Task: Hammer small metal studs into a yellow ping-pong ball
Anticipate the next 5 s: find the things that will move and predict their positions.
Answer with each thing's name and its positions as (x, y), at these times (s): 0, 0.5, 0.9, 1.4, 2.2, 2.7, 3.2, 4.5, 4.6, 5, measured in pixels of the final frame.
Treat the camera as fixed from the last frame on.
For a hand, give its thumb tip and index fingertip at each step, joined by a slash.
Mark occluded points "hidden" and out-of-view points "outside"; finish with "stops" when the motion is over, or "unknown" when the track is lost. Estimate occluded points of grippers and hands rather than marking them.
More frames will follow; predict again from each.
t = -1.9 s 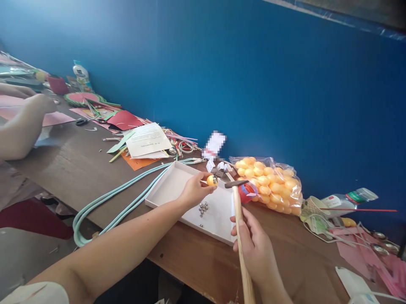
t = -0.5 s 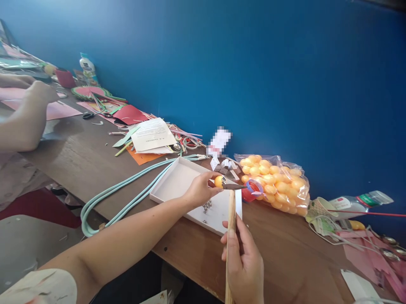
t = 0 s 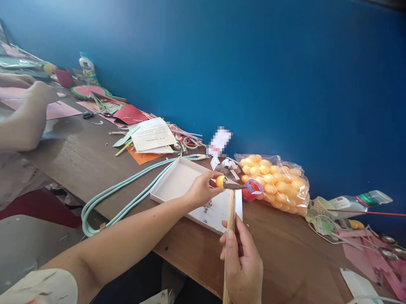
small hammer with wooden handle: (230, 240) (237, 240) (237, 242) (231, 243) (230, 243) (230, 243) (261, 249) (268, 252) stops
right hand: (233, 235)/(236, 216) (240, 238)/(241, 220) (240, 242)/(240, 224) (232, 241)/(236, 221) (233, 240)/(237, 222) (230, 240)/(235, 221) (257, 244)/(263, 231) (216, 196)/(213, 198) (214, 196)/(213, 199) (218, 193)/(217, 197)

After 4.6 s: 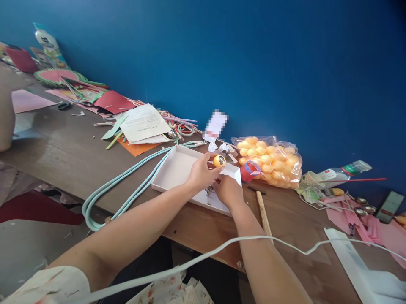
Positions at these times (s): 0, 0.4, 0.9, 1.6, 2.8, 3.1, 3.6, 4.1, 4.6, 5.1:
yellow ping-pong ball with metal studs: (219, 161) (219, 162) (224, 168) (227, 171) (227, 172) (228, 174) stops
left hand: (222, 168)/(219, 157) (223, 168)/(220, 158) (228, 176)/(226, 164) (230, 179)/(229, 166) (231, 180)/(229, 168) (232, 182)/(230, 170) (232, 182)/(230, 172) stops
right hand: (215, 181)/(214, 183) (219, 177)/(218, 181) (239, 175)/(238, 178) (242, 176)/(239, 175) (241, 178)/(240, 176) stops

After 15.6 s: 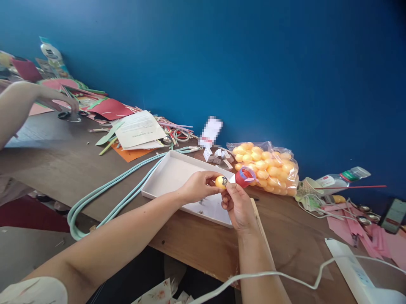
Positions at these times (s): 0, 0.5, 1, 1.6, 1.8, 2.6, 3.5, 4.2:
yellow ping-pong ball with metal studs: (221, 182) (219, 179) (215, 173) (215, 174) (216, 175) stops
small hammer with wooden handle: (263, 232) (263, 232) (263, 232) (280, 250) (262, 245) (247, 235) (239, 233) (239, 237)
left hand: (225, 191)/(226, 182) (222, 187)/(222, 178) (219, 180)/(218, 171) (219, 180)/(217, 172) (219, 184)/(218, 173) stops
right hand: (229, 184)/(227, 190) (225, 183)/(225, 188) (268, 213)/(270, 212) (275, 252)/(268, 251) (261, 261)/(252, 255) (244, 248)/(235, 238) (241, 248)/(233, 239) (243, 253)/(236, 245)

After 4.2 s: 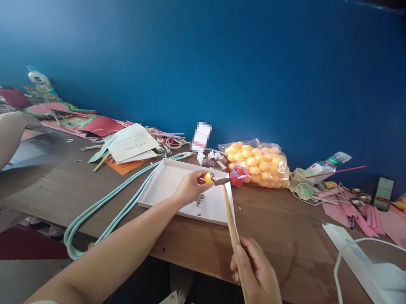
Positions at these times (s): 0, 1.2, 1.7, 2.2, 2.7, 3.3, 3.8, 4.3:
yellow ping-pong ball with metal studs: (209, 178) (207, 174) (205, 171) (205, 172) (206, 173) (207, 175) (211, 178) (211, 179)
small hammer with wooden handle: (233, 231) (251, 221) (251, 221) (251, 221) hidden hidden hidden hidden
small metal stud: hidden hidden hidden (210, 188) (213, 184) (216, 183) stops
left hand: (212, 185)/(212, 175) (210, 180)/(207, 170) (208, 177)/(206, 168) (209, 178)/(207, 169) (209, 178)/(208, 170) (211, 180)/(210, 171) (214, 185)/(213, 174) (214, 186)/(214, 176)
right hand: (241, 247)/(234, 242) (225, 205)/(221, 201) (205, 193)/(204, 195) (210, 191)/(209, 189) (214, 184)/(213, 186) (217, 182)/(218, 184) stops

